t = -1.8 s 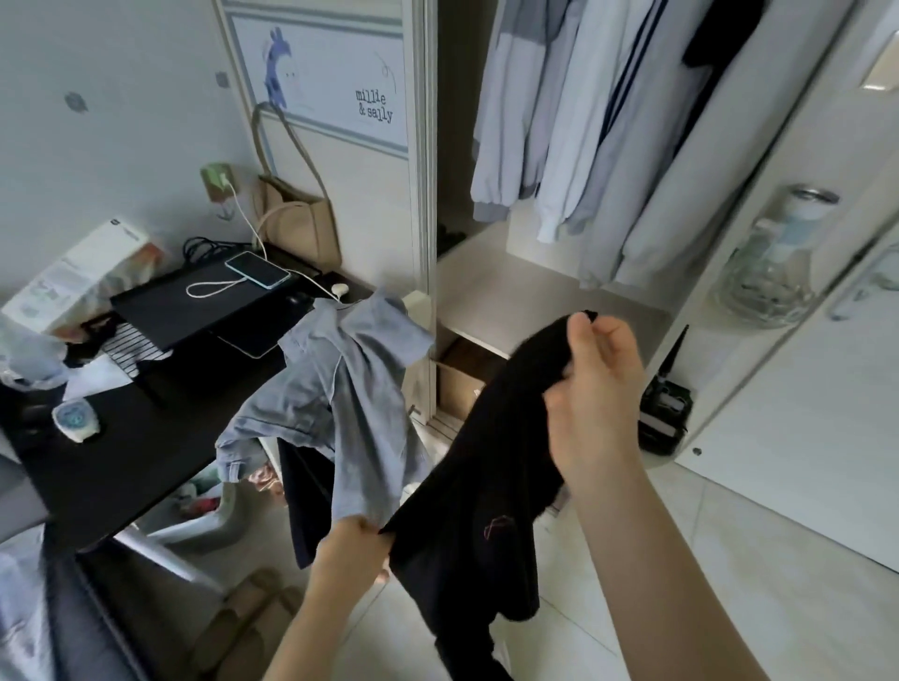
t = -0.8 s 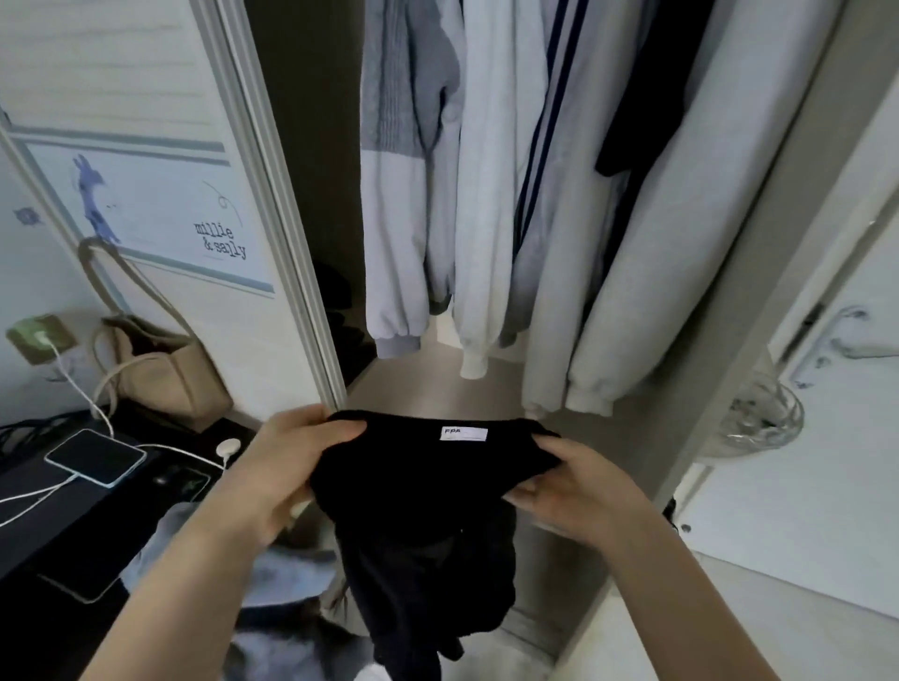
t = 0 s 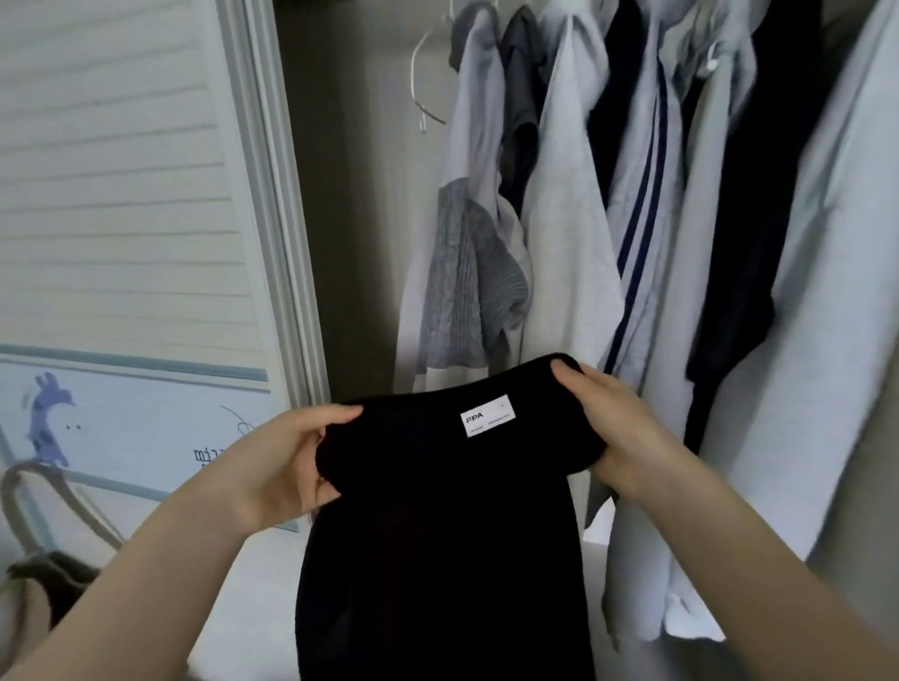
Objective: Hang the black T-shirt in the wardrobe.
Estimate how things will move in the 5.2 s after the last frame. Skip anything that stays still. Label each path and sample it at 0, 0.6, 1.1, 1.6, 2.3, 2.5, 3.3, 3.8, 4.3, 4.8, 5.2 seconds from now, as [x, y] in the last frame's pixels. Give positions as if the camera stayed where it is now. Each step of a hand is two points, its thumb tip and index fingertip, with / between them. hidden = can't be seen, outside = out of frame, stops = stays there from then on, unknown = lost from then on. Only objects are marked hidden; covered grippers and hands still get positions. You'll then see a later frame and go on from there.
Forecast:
black T-shirt: [447, 548] [389, 456] [348, 351] [327, 330] [324, 329] [323, 355] [360, 477] [484, 649] outside outside outside
white wire hanger: [428, 77] [428, 77] [428, 77] [442, 65] [426, 13] [408, 67] [621, 223] [832, 475] outside outside [885, 409]
left hand: [368, 420]/[387, 422] [325, 277]/[345, 303] [367, 251]/[351, 282] [350, 253]/[334, 285] [342, 251]/[313, 282] [342, 257]/[317, 289] [371, 268]/[367, 294] [496, 341]/[495, 376] [794, 237]/[655, 326] outside [788, 180]/[755, 263]
right hand: [544, 359]/[528, 368] [440, 383]/[458, 399] [373, 38]/[381, 19] [413, 51]/[427, 46] [384, 29]/[385, 32] [375, 69]/[376, 82] [825, 254]/[804, 315] outside outside outside/[823, 563] outside

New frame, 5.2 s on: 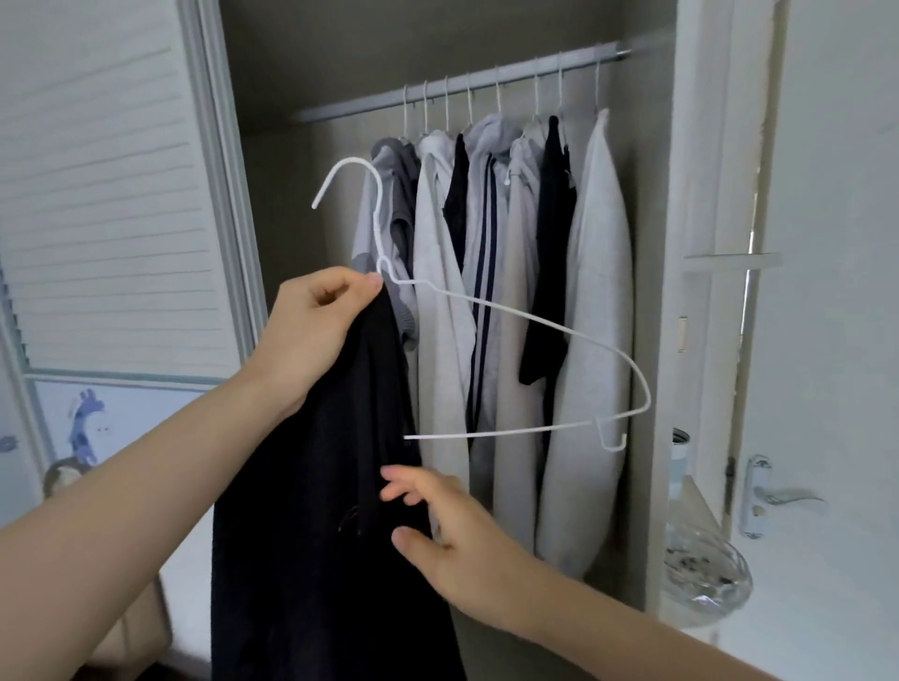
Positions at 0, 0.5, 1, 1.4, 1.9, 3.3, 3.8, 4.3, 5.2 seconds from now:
black T-shirt: [323, 520] [319, 540] [320, 565] [344, 572] [414, 549] [339, 302] [308, 276] [329, 291] [339, 375]
white wire hanger: [428, 358] [403, 367] [321, 393] [327, 407] [402, 359] [298, 147] [313, 91] [337, 136] [344, 180]
left hand: [376, 273]/[383, 303] [358, 288]/[359, 317] [255, 338]/[270, 356] [280, 360]/[290, 376] [281, 366]/[265, 398] [302, 216]/[327, 215] [288, 240]/[286, 205] [318, 274]/[331, 278] [316, 373]/[323, 381]
right hand: [395, 525]/[376, 474] [359, 524]/[371, 457] [484, 461]/[504, 481] [500, 438]/[494, 445] [503, 365]/[509, 382] [315, 103]/[316, 103] [288, 112]/[298, 107] [344, 150]/[337, 153] [309, 310]/[324, 267]

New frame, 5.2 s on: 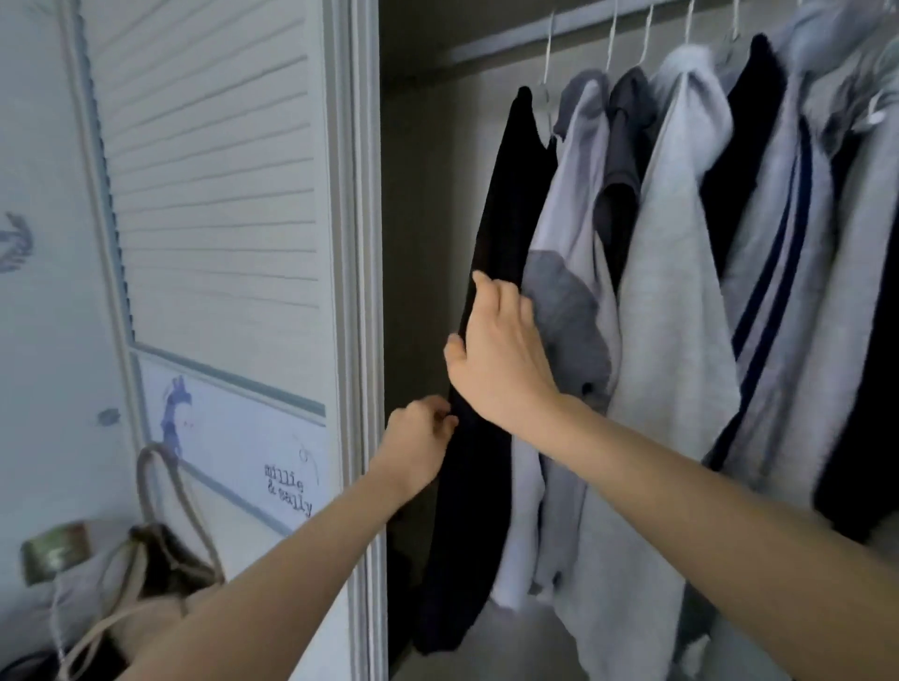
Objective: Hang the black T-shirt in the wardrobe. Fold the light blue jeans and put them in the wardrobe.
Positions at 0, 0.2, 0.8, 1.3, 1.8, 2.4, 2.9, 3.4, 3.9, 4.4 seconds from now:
black T-shirt: [478, 435] [403, 558] [403, 558] [403, 558] [403, 558] [403, 558] [403, 558] [403, 558] [403, 558] hidden
left hand: [441, 420]/[451, 436] [397, 533]/[418, 538] unknown
right hand: [451, 331]/[483, 264] [442, 481]/[464, 411] outside outside outside outside outside unknown

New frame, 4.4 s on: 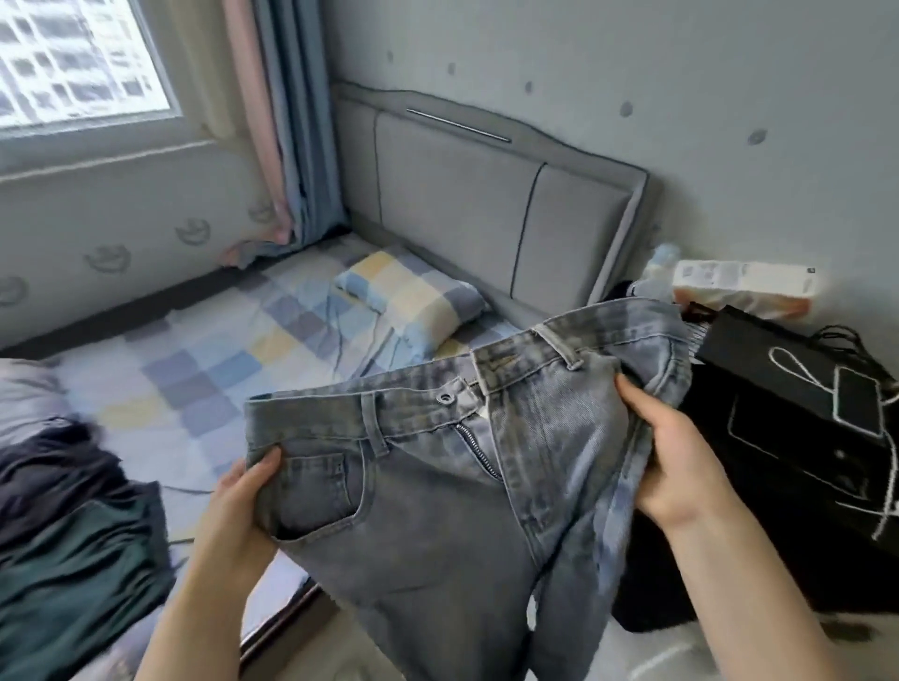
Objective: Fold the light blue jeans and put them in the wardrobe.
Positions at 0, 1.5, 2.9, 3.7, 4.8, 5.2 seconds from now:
light blue jeans: [471, 520] [283, 298] [282, 427] [300, 425] [260, 442] [251, 439]
left hand: [283, 456]/[302, 444] [115, 300]/[127, 304] [348, 444]/[346, 439] [383, 482]/[383, 479] [263, 514]/[267, 518] [259, 494]/[257, 492]
right hand: [611, 376]/[572, 380] [350, 220]/[344, 226] [386, 415]/[383, 417] [434, 427]/[428, 428] [280, 463]/[278, 471] [246, 402]/[259, 401]

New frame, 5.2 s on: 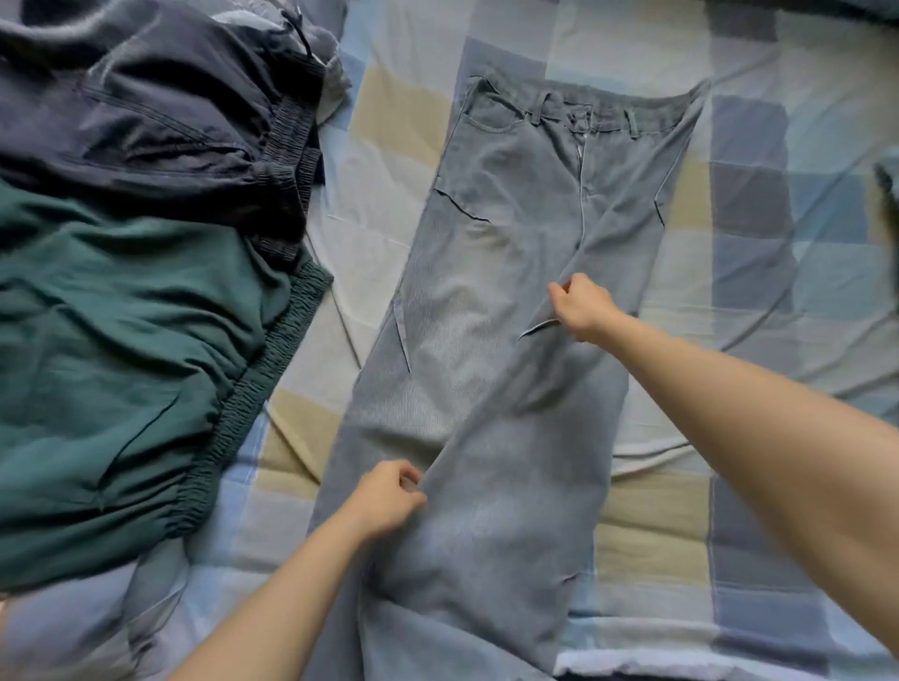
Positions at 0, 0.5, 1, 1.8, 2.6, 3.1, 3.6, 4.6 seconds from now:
light blue jeans: [499, 379] [513, 314] [497, 282] [482, 296] [486, 318] [488, 355] [474, 394] [444, 496]
left hand: [422, 499]/[423, 493] [565, 310]/[554, 303] [417, 309]/[414, 310] [418, 296]/[409, 296] [408, 304]/[407, 311] [413, 408]/[404, 413] [412, 513]/[418, 509] outside
right hand: [554, 285]/[569, 295] [608, 223]/[641, 213] [464, 180]/[468, 179] [593, 228]/[585, 233] [595, 289]/[585, 293] [579, 355]/[580, 370] [524, 563]/[548, 568] outside

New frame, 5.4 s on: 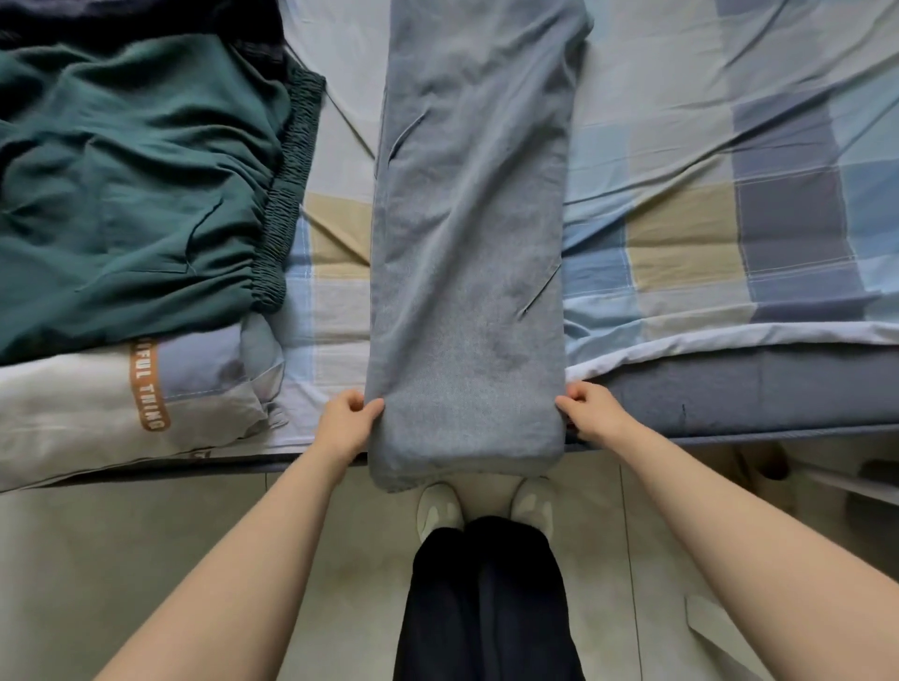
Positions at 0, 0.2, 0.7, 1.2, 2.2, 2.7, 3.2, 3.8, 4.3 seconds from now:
light blue jeans: [475, 225] [474, 226] [473, 198] [473, 116] [510, 226] [531, 237] [510, 112] [498, 140] [495, 152]
left hand: [378, 403]/[375, 411] [401, 453]/[374, 432] [367, 452]/[376, 401] [386, 271]/[371, 270] [418, 510]/[422, 441] [434, 552]/[428, 539] [404, 20]/[412, 41] [443, 218]/[438, 216] [432, 257]/[433, 260]
right hand: [558, 402]/[571, 409] [544, 426]/[545, 430] [571, 449]/[575, 458] [559, 255]/[563, 258] [628, 448]/[626, 456] [699, 491]/[673, 458] [659, 44]/[640, 70] [566, 205]/[575, 204] [575, 228]/[571, 243]

